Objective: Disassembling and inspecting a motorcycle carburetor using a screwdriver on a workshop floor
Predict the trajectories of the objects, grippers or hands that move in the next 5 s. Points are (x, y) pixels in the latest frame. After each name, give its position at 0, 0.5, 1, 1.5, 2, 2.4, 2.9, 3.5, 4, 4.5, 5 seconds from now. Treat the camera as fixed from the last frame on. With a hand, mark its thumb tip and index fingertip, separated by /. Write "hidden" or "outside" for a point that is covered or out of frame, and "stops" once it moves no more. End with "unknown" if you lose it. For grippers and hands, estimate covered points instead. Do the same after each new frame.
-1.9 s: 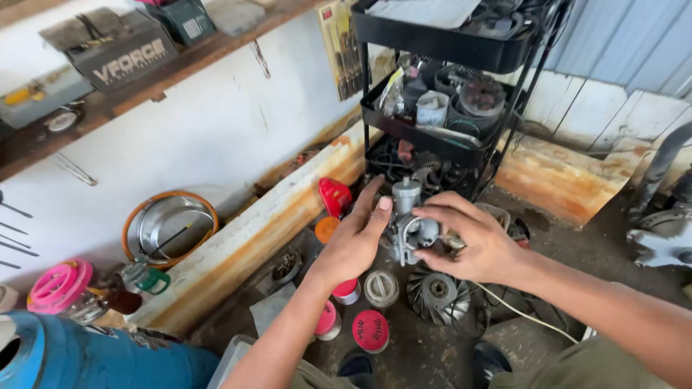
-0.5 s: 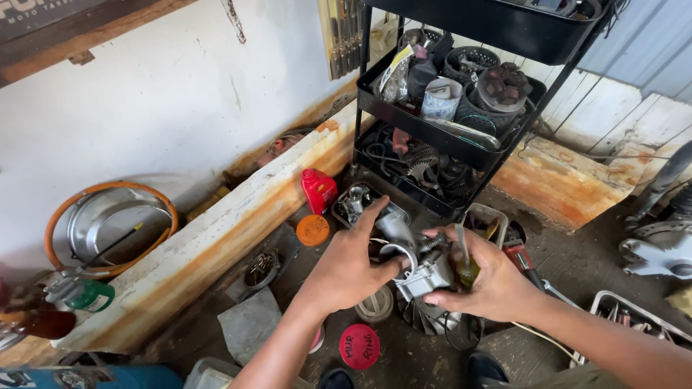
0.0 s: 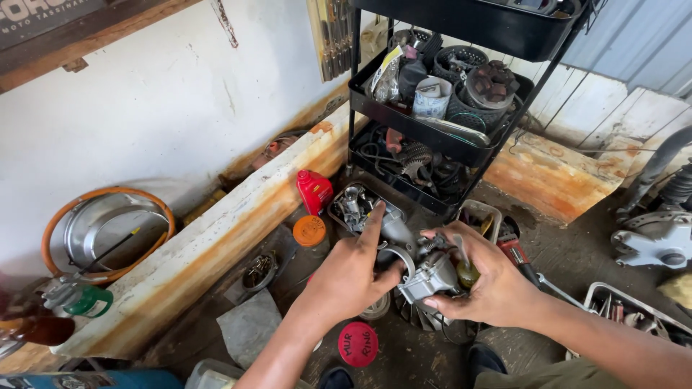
silver motorcycle carburetor: (417, 261) (433, 261) (428, 256) (416, 258) (388, 235) (366, 221) (365, 230) (456, 242) (614, 290) (604, 310) (591, 302)
yellow and black screwdriver: (466, 270) (484, 269) (478, 265) (465, 272) (480, 248) (458, 282) (474, 254) (613, 237) outside (661, 363) (606, 356)
left hand: (393, 267)/(373, 203) (414, 266)/(392, 198) (402, 255)/(386, 195) (398, 229)/(411, 231) (363, 214)/(379, 211) (339, 204)/(355, 199) (341, 210)/(352, 204) (436, 215)/(446, 214) (628, 264)/(592, 258) (615, 283)/(571, 280) (592, 272)/(562, 271)
right hand: (430, 300)/(426, 235) (444, 302)/(446, 235) (440, 296)/(445, 229) (432, 298)/(430, 236) (461, 260)/(450, 235) (452, 296)/(441, 282) (477, 259)/(454, 238) (611, 254)/(607, 224) outside (600, 353)/(599, 344) (557, 335)/(564, 344)

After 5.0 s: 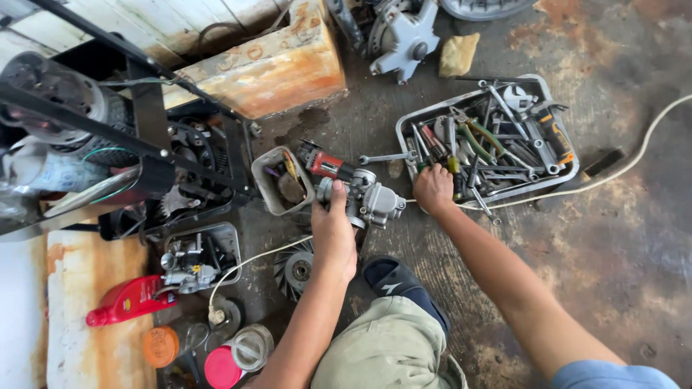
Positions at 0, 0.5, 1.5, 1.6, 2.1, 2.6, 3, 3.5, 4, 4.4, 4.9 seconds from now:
silver motorcycle carburetor: (364, 198) (368, 200) (237, 274) (202, 301) (128, 378) outside outside outside outside outside outside
green and black screwdriver: (423, 164) (429, 164) (281, 248) (133, 375) outside outside outside outside outside outside outside
left hand: (335, 182)/(331, 186) (345, 182)/(335, 188) (186, 274)/(213, 252) (144, 310)/(172, 284) outside/(103, 372) outside/(77, 388) outside/(74, 385) outside outside outside outside
right hand: (419, 177)/(429, 176) (411, 177)/(430, 171) (320, 195)/(319, 173) (256, 235)/(269, 232) (214, 381)/(189, 366) (225, 375)/(216, 360) (225, 378)/(218, 363) (213, 386)/(223, 380) (234, 386)/(213, 382) outside/(213, 376) (226, 385)/(192, 383)

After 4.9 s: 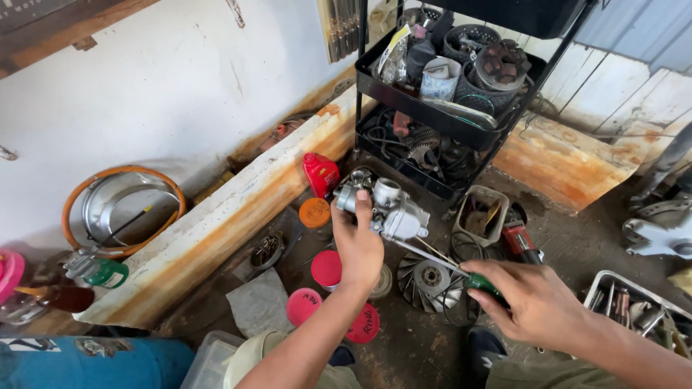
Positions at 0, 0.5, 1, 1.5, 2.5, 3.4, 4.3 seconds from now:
green and black screwdriver: (476, 281) (476, 276) (463, 274) stops
left hand: (361, 197)/(364, 197) (355, 200)/(353, 191) (352, 201)/(349, 193) (349, 204)/(350, 199) (352, 204)/(348, 197) (352, 199)/(349, 193) (359, 201)/(361, 196)
right hand: (474, 291)/(466, 267) (465, 289)/(464, 263) (457, 290)/(451, 264) (456, 287)/(452, 262) (462, 290)/(458, 273) (465, 293)/(456, 285) (470, 298)/(444, 264)

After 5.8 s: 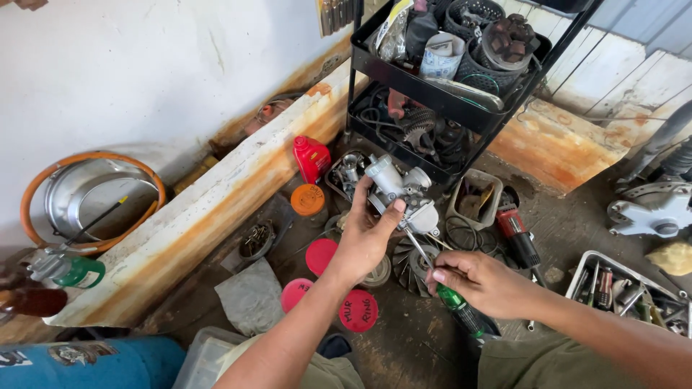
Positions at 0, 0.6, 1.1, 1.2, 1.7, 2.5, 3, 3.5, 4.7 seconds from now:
left hand: (399, 207)/(381, 174) (400, 213)/(381, 177) (401, 211)/(389, 185) stops
right hand: (438, 276)/(432, 286) (433, 282)/(422, 292) (426, 282)/(429, 294) (424, 286)/(433, 289) (430, 280)/(424, 294) (426, 282)/(425, 294) (426, 283)/(420, 298) (424, 288)/(432, 293) (423, 284)/(435, 293)

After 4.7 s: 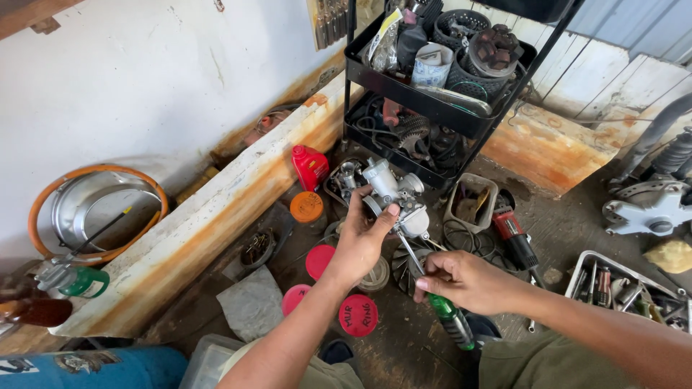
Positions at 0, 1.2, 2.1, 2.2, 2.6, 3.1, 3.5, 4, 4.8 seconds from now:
silver motorcycle carburetor: (395, 200) (388, 204) (369, 197) (363, 198) (352, 201) (336, 201) (341, 202) (362, 221) (396, 235)
green and black screwdriver: (438, 300) (458, 286) (468, 278) (468, 282) (470, 299) (427, 314) (439, 306) (471, 259) (460, 256)
left hand: (395, 212)/(381, 190) (392, 209)/(377, 202) (367, 194)/(348, 198) (365, 190)/(349, 196) (348, 193)/(333, 199) (331, 196)/(318, 200) (335, 199)/(320, 196) (331, 206)/(353, 205) (349, 201)/(399, 196)
right hand: (421, 285)/(432, 294) (427, 264)/(410, 222) (439, 258)/(415, 221) (439, 258)/(414, 222) (430, 272)/(406, 246) (396, 280)/(384, 258) (400, 282)/(406, 276) (447, 227)/(428, 203) (412, 278)/(427, 223)

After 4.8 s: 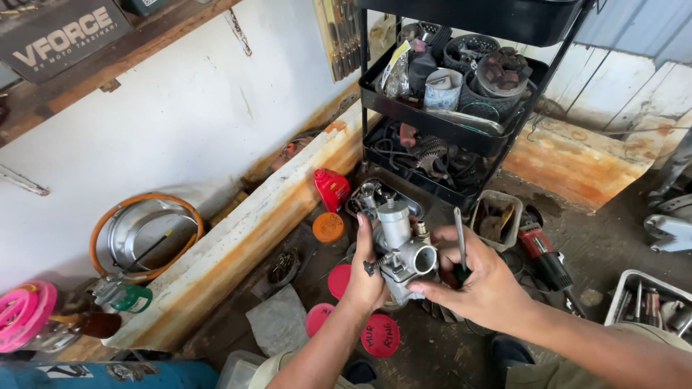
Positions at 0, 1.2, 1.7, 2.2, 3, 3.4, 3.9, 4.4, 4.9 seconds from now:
silver motorcycle carburetor: (402, 251) (414, 241) (417, 237) (383, 218) (391, 213) (408, 217) (385, 221) (362, 217) (358, 216)
green and black screwdriver: (463, 270) (464, 269) (465, 265) (442, 270) (451, 253) (463, 247) (445, 257) (445, 281) (443, 282)
left hand: (357, 220)/(406, 214) (399, 244)/(409, 212) (418, 270)/(409, 196) (387, 220)/(372, 194) (366, 213)/(371, 195) (395, 223)/(393, 196) (373, 208)/(378, 200) (341, 198)/(350, 195) (336, 197)/(343, 191)
right hand: (418, 292)/(431, 239) (430, 280)/(439, 237) (425, 276)/(442, 239) (440, 286)/(417, 227) (426, 263)/(425, 220) (429, 267)/(443, 227) (438, 273)/(423, 235) (441, 295)/(422, 277) (439, 294)/(428, 284)

